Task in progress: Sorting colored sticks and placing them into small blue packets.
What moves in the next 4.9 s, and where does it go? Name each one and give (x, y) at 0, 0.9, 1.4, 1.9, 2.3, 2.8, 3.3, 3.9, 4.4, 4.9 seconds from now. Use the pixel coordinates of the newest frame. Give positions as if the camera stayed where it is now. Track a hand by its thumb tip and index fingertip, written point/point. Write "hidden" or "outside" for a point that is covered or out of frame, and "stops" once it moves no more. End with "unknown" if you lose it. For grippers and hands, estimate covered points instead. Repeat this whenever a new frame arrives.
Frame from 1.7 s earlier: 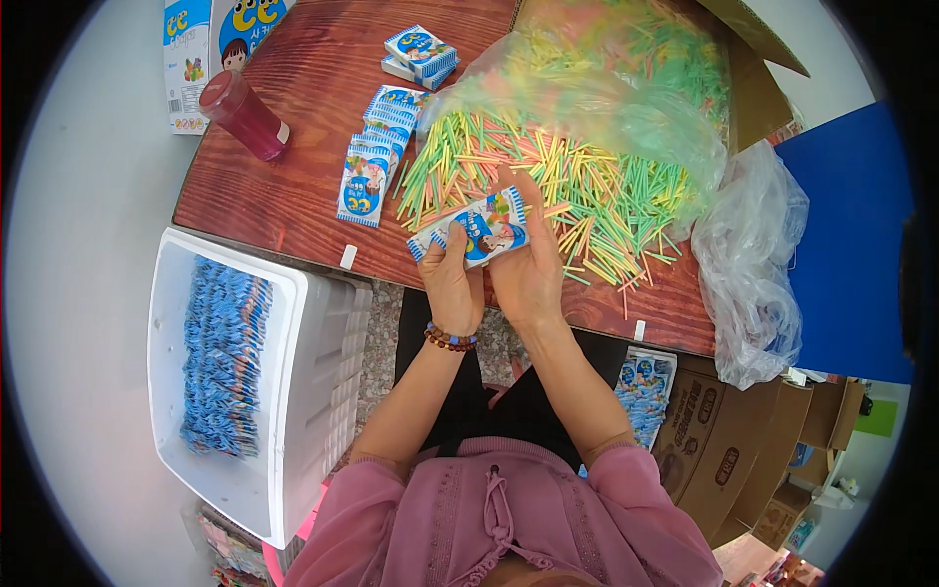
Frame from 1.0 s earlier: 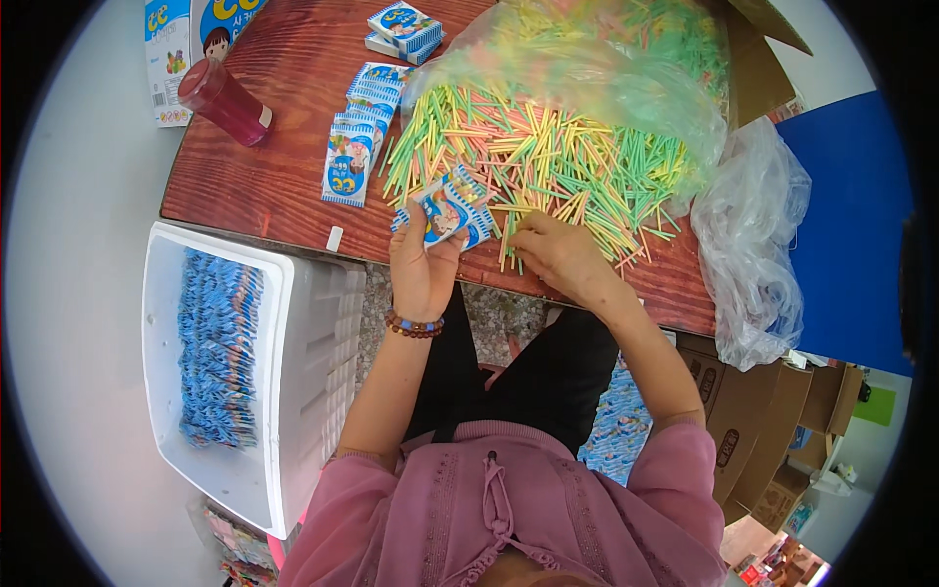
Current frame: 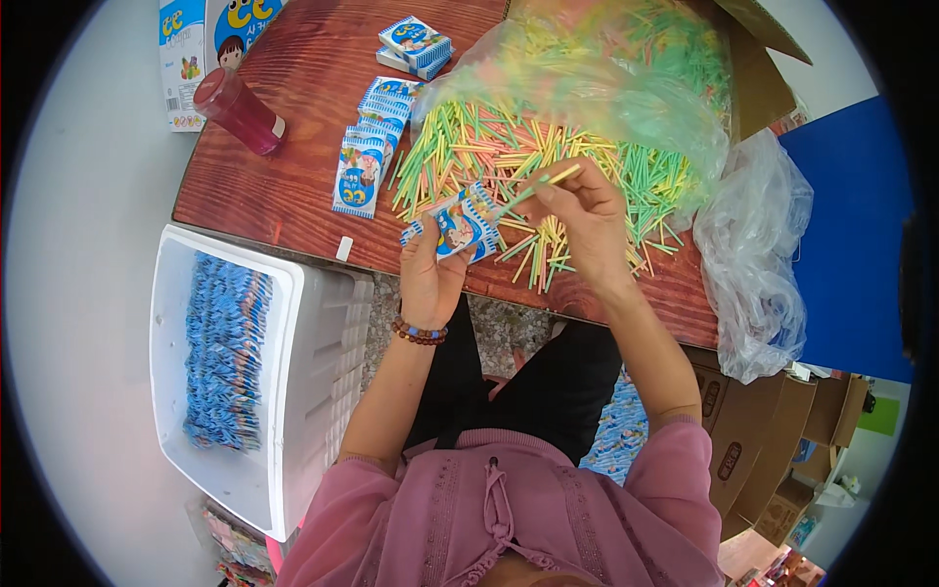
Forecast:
small blue packet: (464, 225) (471, 211) (468, 212) (367, 203) (354, 192) stops
small blue packet: hidden hidden (447, 245) (447, 245) (447, 245) (447, 224) (443, 219) (451, 249) (456, 251) (466, 244)
few colored sticks: (534, 191) (564, 192) hidden hidden hidden hidden hidden hidden hidden hidden
left hand: (423, 216)/(447, 211) (430, 215)/(457, 198) (382, 223)/(374, 195) (374, 210)/(370, 201) (369, 220)/(340, 197) (425, 232)/(410, 224) (422, 221)/(407, 207) (429, 242)/(436, 231) (420, 239)/(429, 239) (436, 234)/(442, 229)
right hand: (540, 189)/(537, 179) (542, 200)/(529, 194) (492, 219)/(488, 210) (394, 180)/(406, 188) (405, 157)/(414, 160) (487, 211)/(492, 194) (486, 212)/(488, 209) (485, 238)/(483, 245) (568, 221)/(570, 220) (627, 236)/(631, 229)

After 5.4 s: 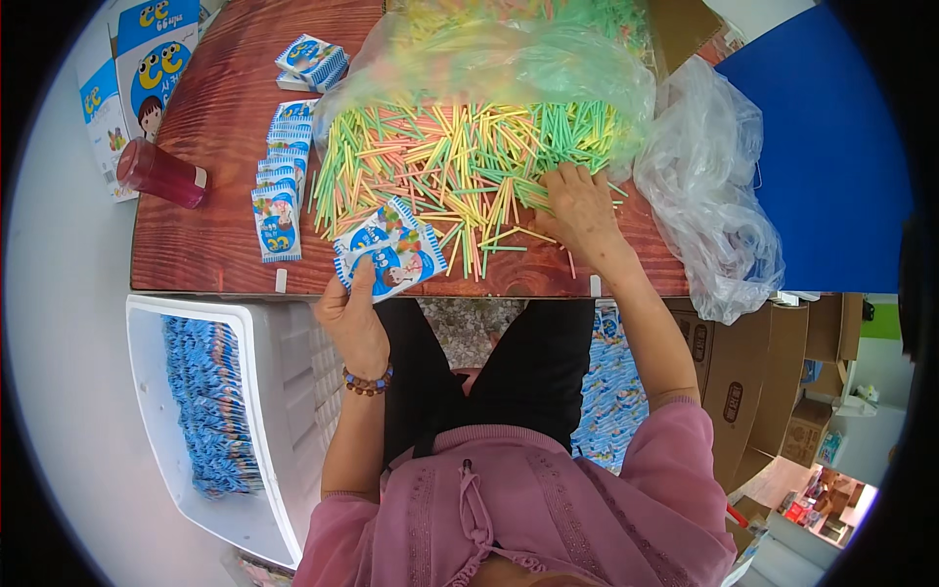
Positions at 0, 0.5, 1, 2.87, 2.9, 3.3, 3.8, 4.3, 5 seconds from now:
small blue packet: (395, 269) (397, 270) (397, 270) (441, 252) (447, 250) (460, 243) stops
bunch of green and yellow sticks: hidden hidden (581, 178) (577, 199) (580, 198) (542, 214) (528, 226) (528, 217) (531, 226)
left hand: (362, 262)/(368, 254) (363, 269)/(368, 258) (362, 269)/(364, 258) (395, 250)/(410, 243) (402, 247)/(420, 241) (420, 239)/(440, 229) stops
right hand: (547, 211)/(551, 186) (545, 192)/(551, 178) (561, 187)/(560, 181) (582, 191)/(571, 182) (592, 186)/(580, 176) (555, 209)/(543, 195) (534, 222)/(528, 210) (543, 207)/(531, 196) (537, 219)/(529, 211)

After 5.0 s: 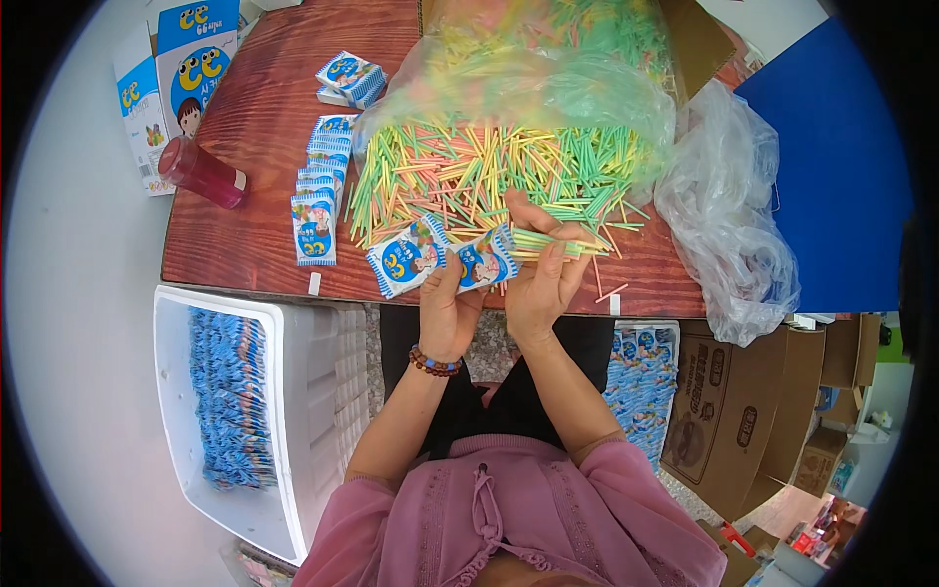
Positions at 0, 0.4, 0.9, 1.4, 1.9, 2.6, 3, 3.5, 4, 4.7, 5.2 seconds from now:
small blue packet: (483, 260) (484, 259) (483, 257) (492, 253) (478, 232) (318, 246) (312, 237) stops
small blue packet: (408, 254) (408, 254) (408, 254) (408, 254) (408, 254) (408, 254) (404, 256) (404, 247) (385, 223) (426, 274) (439, 288)
left hand: (447, 256)/(470, 249) (451, 256)/(464, 248) (448, 255)/(461, 251) (455, 254)/(469, 247) (445, 240)/(465, 226) (299, 270)/(285, 260) (374, 273)/(348, 259) (381, 254)/(368, 258) (366, 246)/(360, 243) (416, 268)/(414, 257) (423, 275)/(425, 270)
right hand: (560, 238)/(554, 230) (550, 243)/(543, 236) (549, 239)/(546, 225) (537, 239)/(535, 224) (523, 226)/(514, 195) (323, 233)/(337, 244) (415, 232)/(416, 211) (421, 212)/(427, 205) (419, 197)/(418, 189) (453, 261)/(458, 271) (463, 278)/(454, 274)

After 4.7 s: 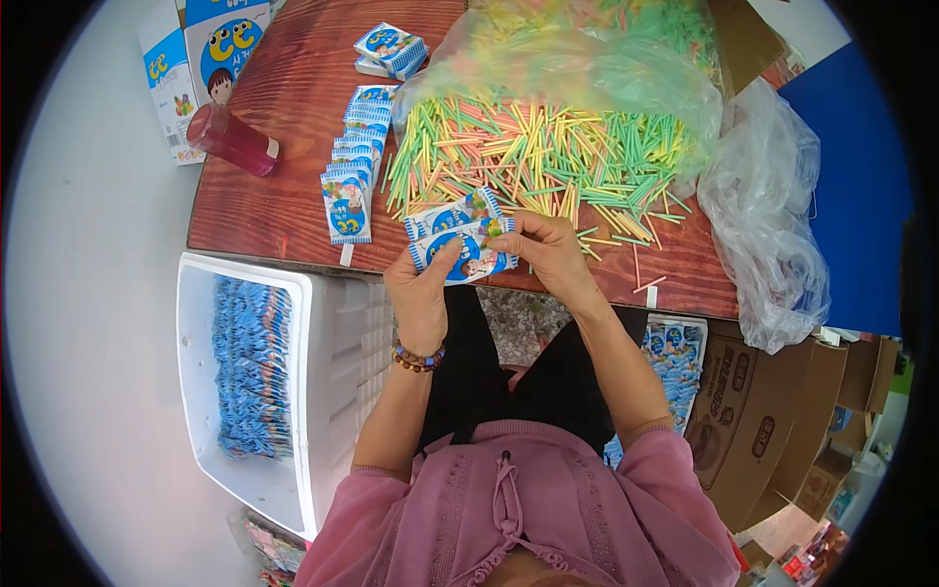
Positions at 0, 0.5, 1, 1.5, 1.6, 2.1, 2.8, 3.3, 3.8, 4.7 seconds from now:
small blue packet: (465, 251) (477, 266) (485, 266) (481, 264) (481, 263) (479, 264) (481, 266) (482, 267) (482, 268) (525, 230)
bunch of mostly green sticks: hidden hidden hidden hidden hidden hidden hidden hidden (664, 145) (619, 185)
left hand: (455, 244)/(453, 233) (462, 252)/(464, 247) (450, 247)/(458, 238) (449, 255)/(458, 249) (449, 252)/(457, 246) (446, 254)/(453, 247) (443, 252)/(455, 247) (442, 253)/(455, 247) (443, 253)/(456, 246) (484, 221)/(502, 218)
right hand: (494, 240)/(498, 250) (503, 257)/(494, 253) (512, 292)/(507, 257) (617, 236)/(616, 223) (646, 222)/(646, 212) (653, 207)/(641, 184) (644, 192)/(647, 176) (631, 145)/(644, 144) (659, 143)/(652, 145) (628, 171)/(600, 163)

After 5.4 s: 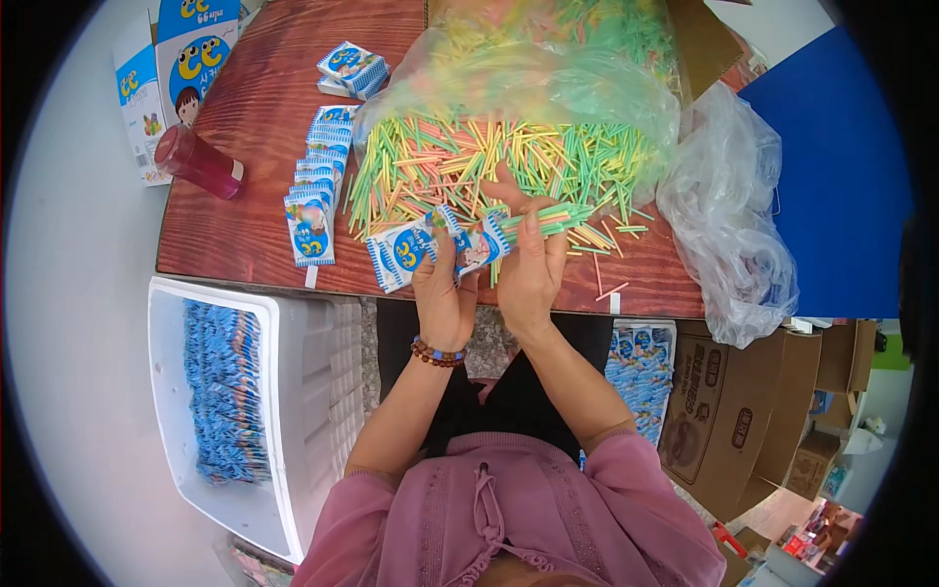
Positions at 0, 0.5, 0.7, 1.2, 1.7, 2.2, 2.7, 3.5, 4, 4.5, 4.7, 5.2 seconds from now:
small blue packet: (478, 245) (474, 232) (465, 226) (456, 212) (400, 221) (307, 239) (306, 248) stops
small blue packet: (406, 249) (406, 249) (406, 249) (406, 249) (406, 249) (406, 249) (410, 250) (399, 228) (400, 244) (431, 275) stops
bunch of mostly green sticks: (543, 220) (505, 208) hidden hidden hidden hidden hidden hidden hidden hidden hidden hidden
left hand: (441, 236)/(454, 227) (435, 230)/(457, 209) (436, 225)/(463, 203) (432, 220)/(449, 199) (368, 226)/(392, 197) (298, 283)/(282, 269) (406, 262)/(375, 240) (400, 235)/(386, 235) (400, 241)/(398, 227) (417, 273)/(417, 260) (420, 272)/(421, 261) (398, 269)/(407, 261)
right hand: (530, 217)/(515, 196) (521, 206)/(490, 171) (493, 201)/(470, 163) (574, 160)/(536, 130) (420, 224)/(417, 217) (313, 220)/(329, 225) (443, 217)/(456, 204) (439, 195)/(437, 187) (447, 224)/(442, 223) (465, 265)/(468, 268) (459, 267)/(458, 266) (488, 264)/(482, 257)

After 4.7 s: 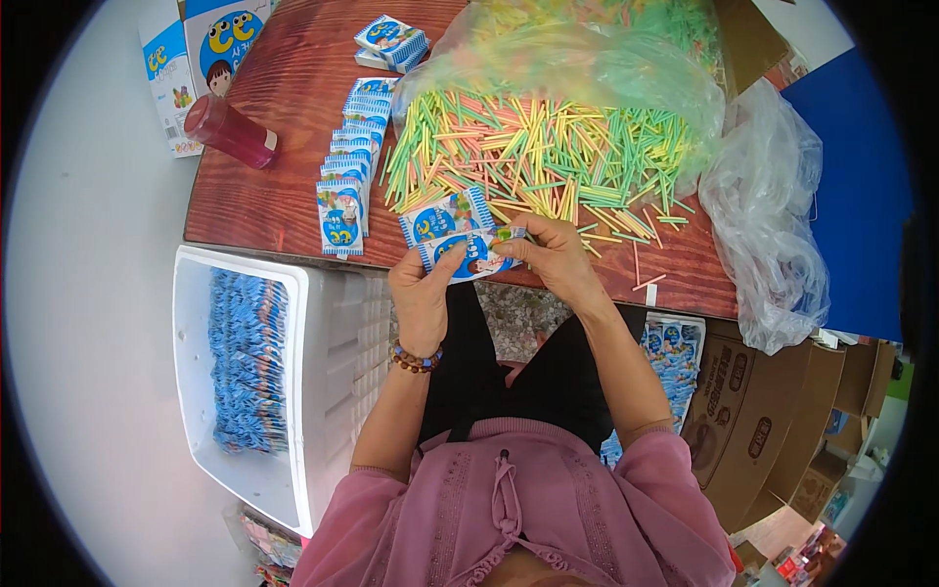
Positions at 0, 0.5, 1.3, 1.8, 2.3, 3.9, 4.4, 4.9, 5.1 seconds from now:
small blue packet: (471, 254) (475, 254) (478, 250) (475, 250) (456, 252) (480, 251) (485, 242) (543, 224) (527, 226)
bunch of pink, yellow and green sticks: hidden hidden hidden hidden hidden (581, 206) (573, 204) (600, 194) (592, 206)
left hand: (458, 248)/(459, 237) (435, 244)/(444, 237) (428, 246)/(440, 247) (429, 242)/(444, 246) (432, 240)/(446, 243) (429, 244)/(441, 242) (425, 240)/(441, 245) (471, 219)/(488, 218) (467, 223)/(475, 211)
right hand: (498, 246)/(496, 245) (528, 244)/(522, 237) (591, 215)/(586, 188) (604, 205)/(607, 199) (556, 211)/(589, 196) (585, 202)/(584, 196) (570, 199)/(565, 195) (630, 184)/(623, 174) (616, 200)/(607, 187)

